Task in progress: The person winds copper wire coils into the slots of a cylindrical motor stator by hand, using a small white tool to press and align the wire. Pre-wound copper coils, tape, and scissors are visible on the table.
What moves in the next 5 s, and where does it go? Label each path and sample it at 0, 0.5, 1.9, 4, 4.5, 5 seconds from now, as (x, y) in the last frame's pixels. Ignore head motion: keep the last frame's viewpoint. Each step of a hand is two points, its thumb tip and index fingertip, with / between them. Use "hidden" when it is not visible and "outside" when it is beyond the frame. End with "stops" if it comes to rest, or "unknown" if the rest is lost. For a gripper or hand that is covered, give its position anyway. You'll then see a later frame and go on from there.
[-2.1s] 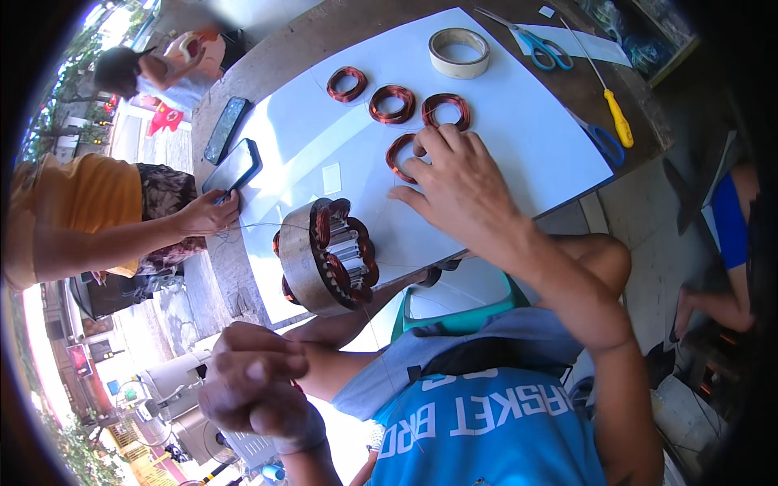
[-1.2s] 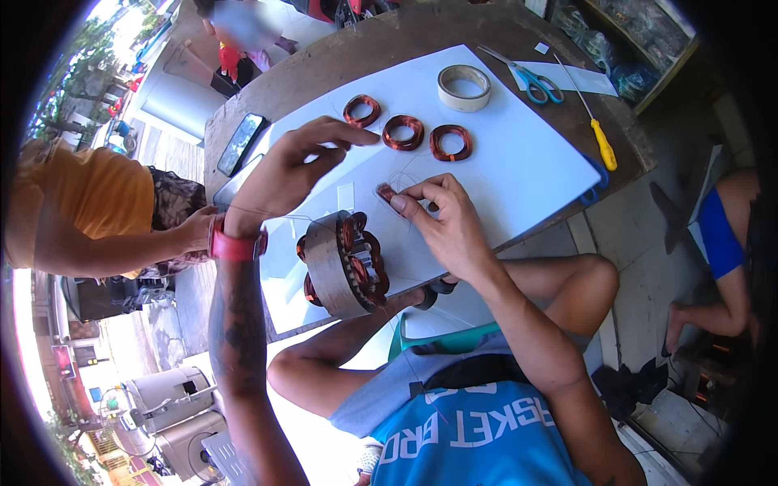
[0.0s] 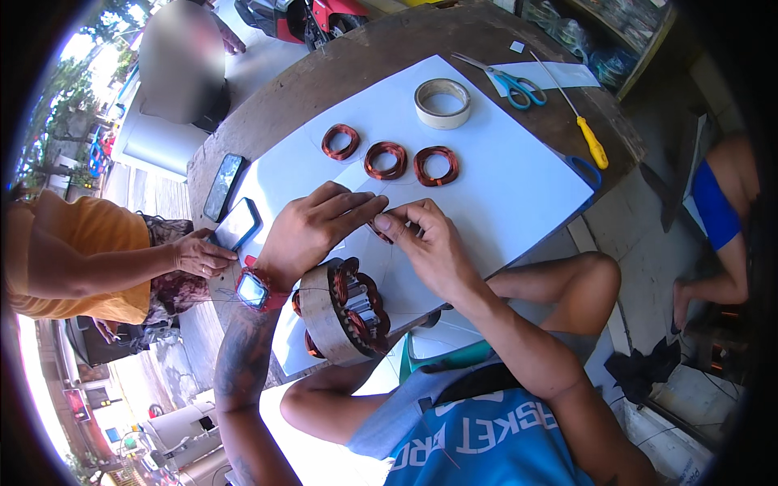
copper wire coil: (389, 227) (379, 227) (377, 224) (372, 254) (392, 291) (395, 295)
left hand: (351, 228)/(387, 198) (356, 222)/(372, 192) (357, 213)/(369, 196) (352, 245)/(357, 222) (280, 328)/(272, 320) (323, 349)/(300, 317)
right hand: (375, 222)/(383, 224) (375, 236)/(371, 238) (365, 238)/(368, 233) (385, 282)/(384, 268) (415, 312)/(408, 305) (416, 313)/(402, 305)

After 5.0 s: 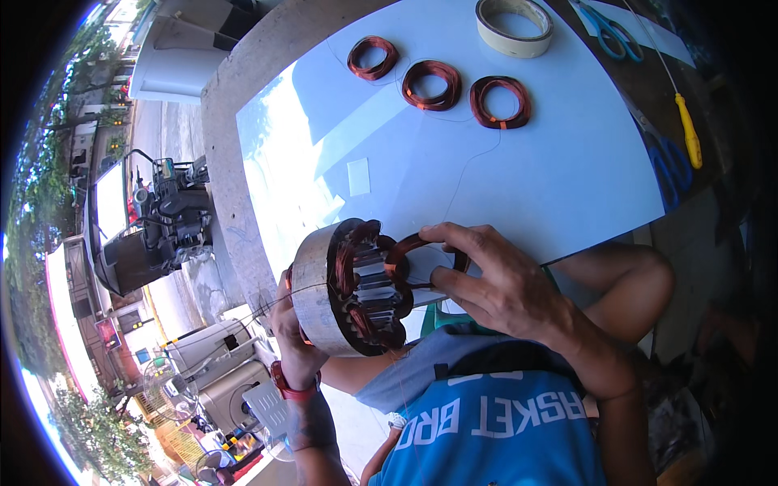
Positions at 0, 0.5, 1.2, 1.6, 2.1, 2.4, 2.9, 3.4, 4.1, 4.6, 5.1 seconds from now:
copper wire coil: (425, 261) (419, 270) (415, 270) (419, 272) (414, 271) (400, 271) (395, 270) (393, 273) (391, 267) (392, 273) (391, 263)
left hand: (336, 307)/(313, 269) (346, 329)/(313, 281) (347, 321)/(308, 272) (347, 323)/(318, 279) (350, 320)/(323, 288) (354, 321)/(330, 285) (335, 328)/(326, 278) (340, 300)/(332, 260) (351, 327)/(313, 266) (338, 303)/(322, 266) (344, 310)/(320, 261)
right hand: (448, 287)/(432, 276) (434, 295)/(417, 271) (431, 293)/(421, 278) (442, 298)/(432, 283) (441, 295)/(440, 284) (430, 294)/(425, 280) (424, 293)/(412, 276) (418, 295)/(397, 281) (398, 311)/(388, 290) (397, 306)/(389, 296) (418, 295)/(399, 281)

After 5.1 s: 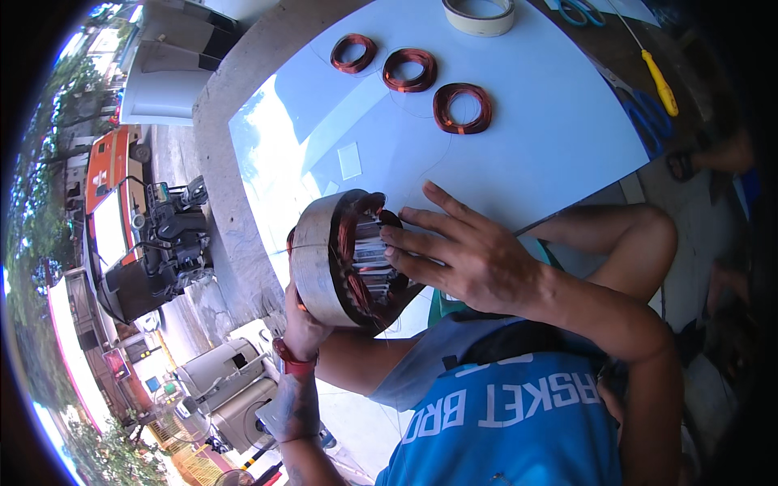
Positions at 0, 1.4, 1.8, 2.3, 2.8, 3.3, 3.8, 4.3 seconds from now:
copper wire coil: (389, 241) (384, 236) (381, 237) (391, 243) (378, 238) (375, 238) (368, 238) hidden
cylindrical motor stator: (346, 260) (340, 270) (339, 277) (336, 265) (337, 257) stops
left hand: (347, 300)/(320, 254) (338, 298)/(310, 258) (355, 313)/(320, 276) (329, 300)/(301, 267) (340, 287)/(304, 253) (336, 287)/(316, 263) (331, 287)/(305, 266) (334, 287)/(312, 263)
right hand: (419, 270)/(398, 257) (411, 269)/(390, 259) (420, 275)/(401, 264) (421, 269)/(408, 253) (406, 251)/(398, 241) (401, 253)/(392, 239) (400, 249)/(393, 238) (388, 251)/(372, 228)

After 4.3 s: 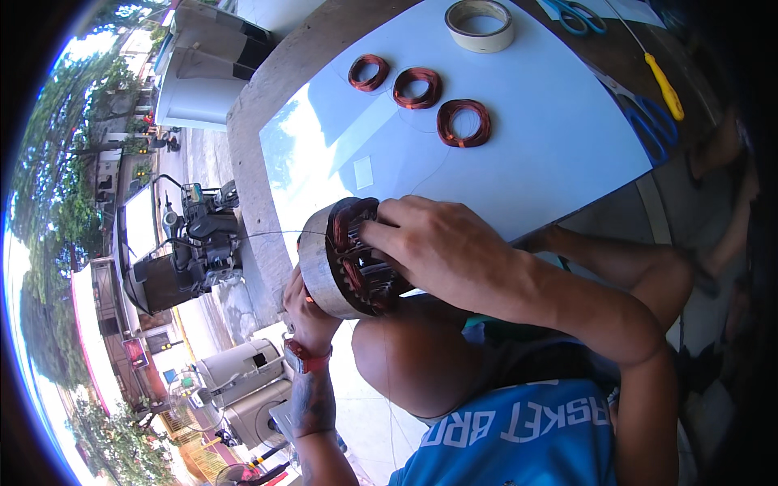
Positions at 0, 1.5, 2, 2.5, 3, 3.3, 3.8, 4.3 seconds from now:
copper wire coil: hidden (377, 237) (395, 248) (397, 242) (388, 244) (391, 241) (386, 240) (395, 245)
left hand: (348, 287)/(327, 262) (356, 289)/(327, 243) (343, 274)/(323, 235) (343, 276)/(335, 232) (351, 304)/(320, 261) (357, 303)/(328, 261) (354, 299)/(329, 267) (347, 298)/(331, 266)
right hand: (392, 253)/(378, 231) (399, 250)/(393, 239) (399, 255)/(395, 233) (397, 253)/(399, 236) (398, 267)/(395, 249) (412, 273)/(402, 257) (393, 273)/(385, 259) (425, 275)/(404, 258)

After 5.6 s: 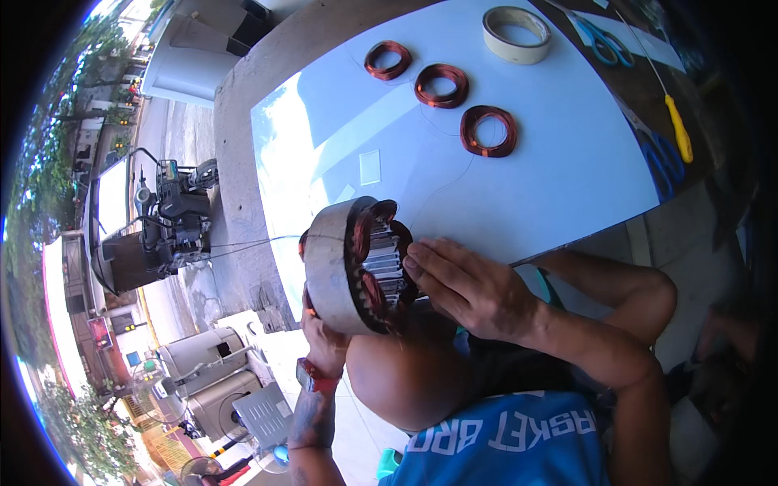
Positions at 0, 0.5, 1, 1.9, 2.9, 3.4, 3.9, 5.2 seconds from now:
narrow white insulation strip: hidden (302, 279) (302, 279) (475, 345) (478, 359) (480, 353) (473, 361) hidden
left hand: (344, 305)/(329, 269) (307, 283)/(288, 260) (320, 324)/(297, 296) (462, 346)/(452, 319) (465, 355)/(460, 333) (466, 348)/(459, 335) (457, 357)/(450, 346) (398, 321)/(326, 289)
right hand: (430, 291)/(418, 264) (483, 223)/(482, 198) (491, 232)/(493, 207) (481, 345)/(477, 322) (484, 347)/(485, 330) (481, 341)/(481, 329) (476, 354)/(475, 342) (400, 290)/(390, 274)

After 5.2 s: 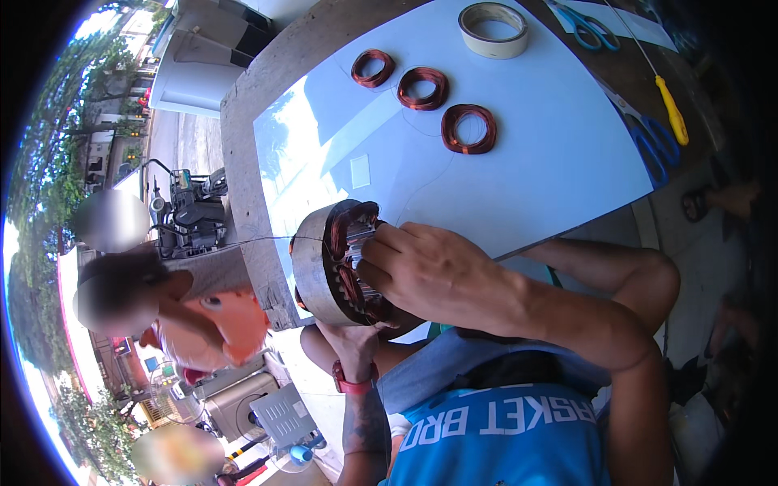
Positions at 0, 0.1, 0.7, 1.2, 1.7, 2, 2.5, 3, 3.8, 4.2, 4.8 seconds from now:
small white plastic guide sheets: (357, 253) (361, 247) (361, 242) (364, 241) (456, 185) (469, 175) stops
left hand: (392, 312)/(328, 283) (389, 301)/(329, 278) (390, 301)/(329, 274) (393, 307)/(325, 280) (391, 309)/(327, 272) (387, 314)/(337, 269) (384, 320)/(352, 266) (382, 326)/(356, 272) (381, 340)/(364, 269) (376, 345)/(367, 268) (383, 343)/(358, 274)
right hand: (390, 281)/(381, 267) (387, 281)/(377, 268) (382, 276)/(370, 262) (393, 273)/(380, 258) (458, 190)/(465, 176) (435, 268)/(416, 246) (417, 283)/(394, 265) (424, 295)/(398, 271) (414, 284)/(408, 261) (411, 281)/(405, 261) (420, 296)/(398, 267)

